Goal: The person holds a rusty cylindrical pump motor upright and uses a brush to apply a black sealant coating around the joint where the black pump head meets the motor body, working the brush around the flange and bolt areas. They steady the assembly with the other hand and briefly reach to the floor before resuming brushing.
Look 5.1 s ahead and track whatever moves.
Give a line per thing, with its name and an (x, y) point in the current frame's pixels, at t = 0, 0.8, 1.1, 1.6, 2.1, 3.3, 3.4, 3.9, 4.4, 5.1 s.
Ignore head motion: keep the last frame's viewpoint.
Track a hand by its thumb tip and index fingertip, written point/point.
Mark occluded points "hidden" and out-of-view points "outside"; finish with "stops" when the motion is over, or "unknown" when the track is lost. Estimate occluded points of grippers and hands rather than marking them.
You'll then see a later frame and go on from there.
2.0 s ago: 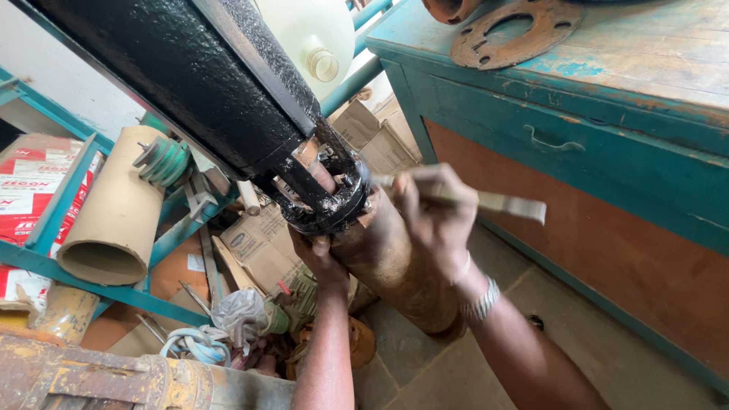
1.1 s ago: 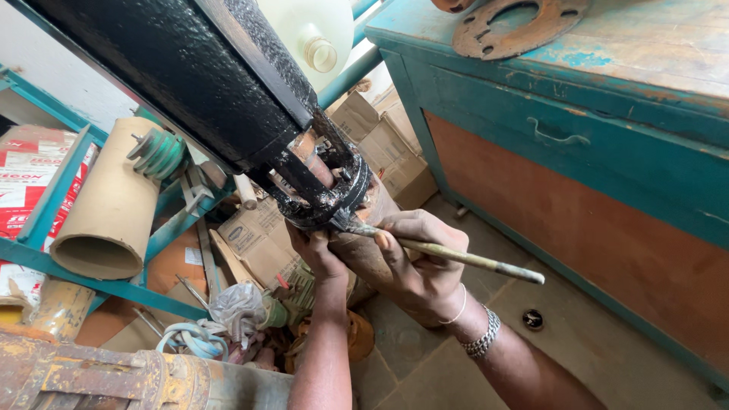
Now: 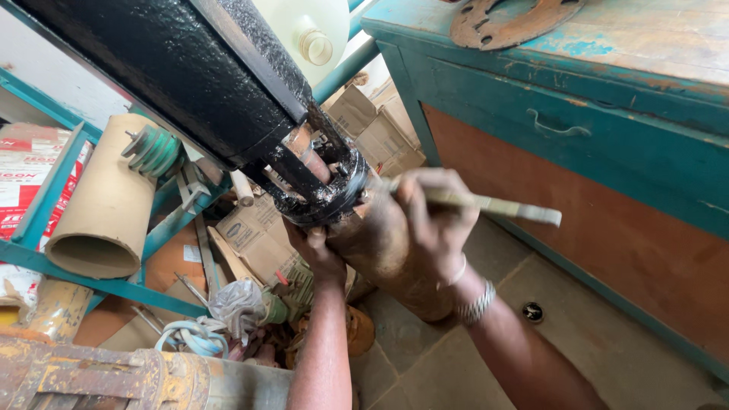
long thin paintbrush: (467, 200) (456, 184) (449, 242) (453, 187) (446, 228) (423, 165) (421, 157) (405, 172) (348, 185) (345, 145)
rusty pump motor with black pump head: (323, 190) (323, 192) (324, 193) (324, 190) (324, 188) (335, 181) (336, 181) (338, 177) stops
left hand: (316, 224)/(290, 188) (316, 223)/(290, 190) (314, 225)/(290, 190) (314, 222)/(291, 190) (317, 225)/(294, 189) (327, 220)/(316, 194) (328, 220)/(315, 192) stops
right hand: (405, 176)/(409, 178) (409, 175)/(413, 174) (384, 211)/(392, 210) (409, 173)/(413, 173) (384, 195)/(393, 196) (357, 192)/(363, 183) (345, 183)/(356, 177) (342, 188)/(344, 180) (337, 187)/(327, 180) (329, 172)/(326, 159)

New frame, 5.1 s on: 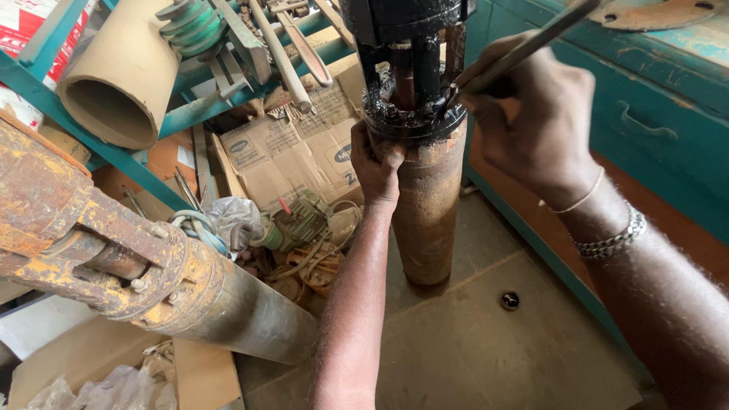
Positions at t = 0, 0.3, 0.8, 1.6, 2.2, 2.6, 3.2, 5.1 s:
long thin paintbrush: (518, 52) (566, 57) (518, 80) (566, 61) (638, 135) (631, 204) (574, 209) (525, 292)
rusty pump motor with black pump head: (415, 112) (415, 113) (413, 114) (414, 111) (407, 115) (395, 116) (398, 119) hidden
left hand: (401, 147)/(380, 121) (400, 147)/(380, 120) (401, 147)/(379, 121) (399, 148)/(379, 121) (393, 146)/(371, 121) (395, 159)/(343, 138) (436, 138)/(349, 121) unknown
right hand: (473, 81)/(495, 60) (468, 83)/(486, 69) (463, 89)/(473, 81) (479, 86)/(502, 81) (550, 137)/(586, 121) (622, 205)/(642, 205) (557, 208)/(569, 206) (508, 290)/(510, 283)

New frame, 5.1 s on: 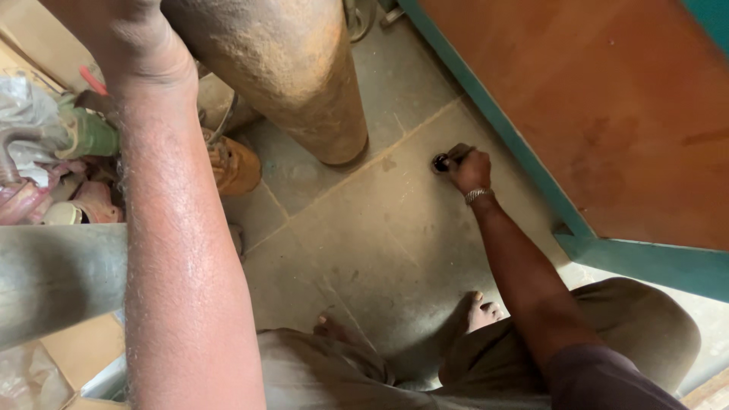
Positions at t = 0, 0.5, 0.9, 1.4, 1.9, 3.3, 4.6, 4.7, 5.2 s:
long thin paintbrush: (458, 156) (477, 158) (478, 189) (475, 94) outside hidden outside outside hidden
right hand: (438, 156)/(441, 148) (460, 144)/(466, 145) (482, 163)/(472, 170) (505, 79)/(490, 83) outside unknown

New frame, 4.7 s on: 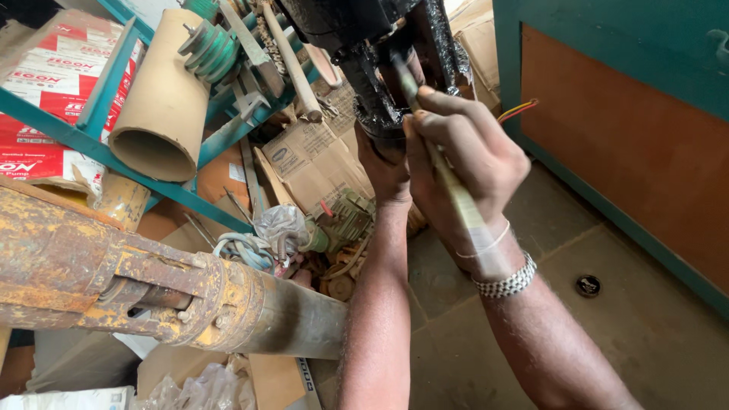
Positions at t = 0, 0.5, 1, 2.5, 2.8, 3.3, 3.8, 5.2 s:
long thin paintbrush: (444, 169) (491, 144) (545, 74) (510, 64) (486, 56) (447, 22) (387, 74) (398, 52)
rusty pump motor with black pump head: (401, 108) (410, 112) (406, 119) (386, 120) (386, 118) (411, 104) (407, 103) (416, 100)
left hand: (418, 150)/(372, 100) (419, 149)/(379, 99) (419, 152)/(372, 98) (408, 154)/(362, 104) (409, 152)/(361, 102) (424, 145)/(379, 96) (434, 140)/(376, 90) (435, 140)/(378, 90)
right hand: (416, 116)/(430, 126) (431, 92)/(454, 107) (439, 66)/(454, 60) (420, 102)/(431, 96) (416, 92)/(438, 80) (416, 93)/(429, 76) (390, 117)/(400, 105) (438, 93)/(431, 85)

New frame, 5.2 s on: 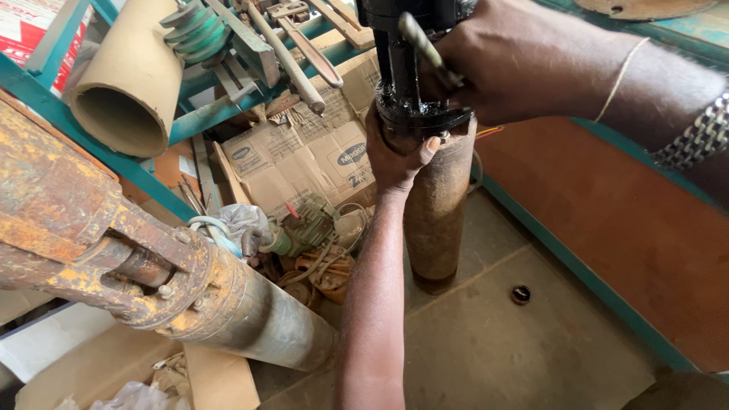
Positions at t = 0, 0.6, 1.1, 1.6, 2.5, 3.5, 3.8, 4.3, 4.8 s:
long thin paintbrush: (431, 54) (450, 39) (532, 99) (557, 151) (560, 117) (566, 76) (537, 75) (562, 64) (557, 74)
rusty pump motor with black pump head: (419, 105) (418, 107) (425, 102) (415, 110) (403, 118) stops
left hand: (436, 140)/(382, 93) (435, 139)/(381, 92) (435, 139)/(381, 91) (426, 145)/(378, 97) (414, 151)/(365, 103) (416, 149)/(363, 101) (413, 149)/(364, 103) stops
right hand: (458, 94)/(454, 85) (441, 104)/(436, 91) (498, 102)/(505, 98) (507, 120)/(517, 118) (512, 82)/(528, 90) (514, 31)/(534, 40) (513, 43)/(524, 43) (500, 38)/(512, 40) (491, 54)/(507, 58)

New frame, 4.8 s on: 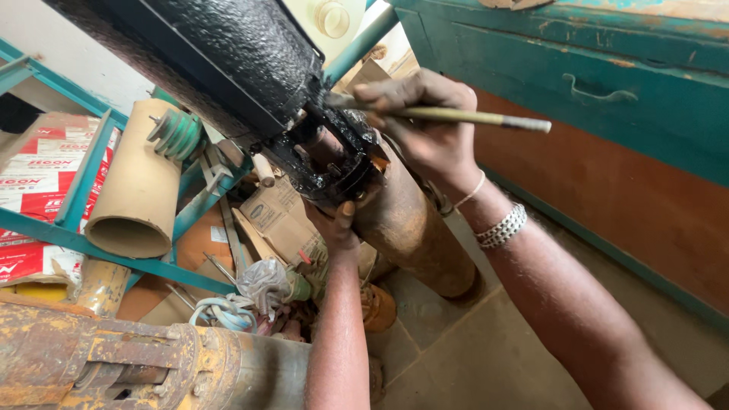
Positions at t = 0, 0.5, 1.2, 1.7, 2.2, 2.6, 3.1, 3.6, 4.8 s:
long thin paintbrush: (435, 114) (421, 132) (411, 147) (413, 140) (404, 84) (462, 143) (442, 123) (433, 144) hidden
rusty pump motor with black pump head: (338, 173) (337, 173) (337, 172) (341, 172) (337, 173) (338, 171) (339, 171) (345, 168) (360, 149)
left hand: (348, 205)/(308, 165) (348, 206)/(308, 165) (349, 204)/(308, 161) (350, 204)/(311, 164) (347, 204)/(307, 165) (347, 205)/(308, 164) (350, 206)/(310, 163) (353, 203)/(314, 160) (380, 187)/(323, 155)
right hand: (362, 117)/(377, 118) (358, 97)/(393, 102) (360, 116)/(384, 127) (350, 118)/(381, 123) (370, 128)/(381, 127) (376, 145)/(401, 143) (371, 112)/(392, 122) (362, 126)/(381, 118) (378, 193)/(355, 179)

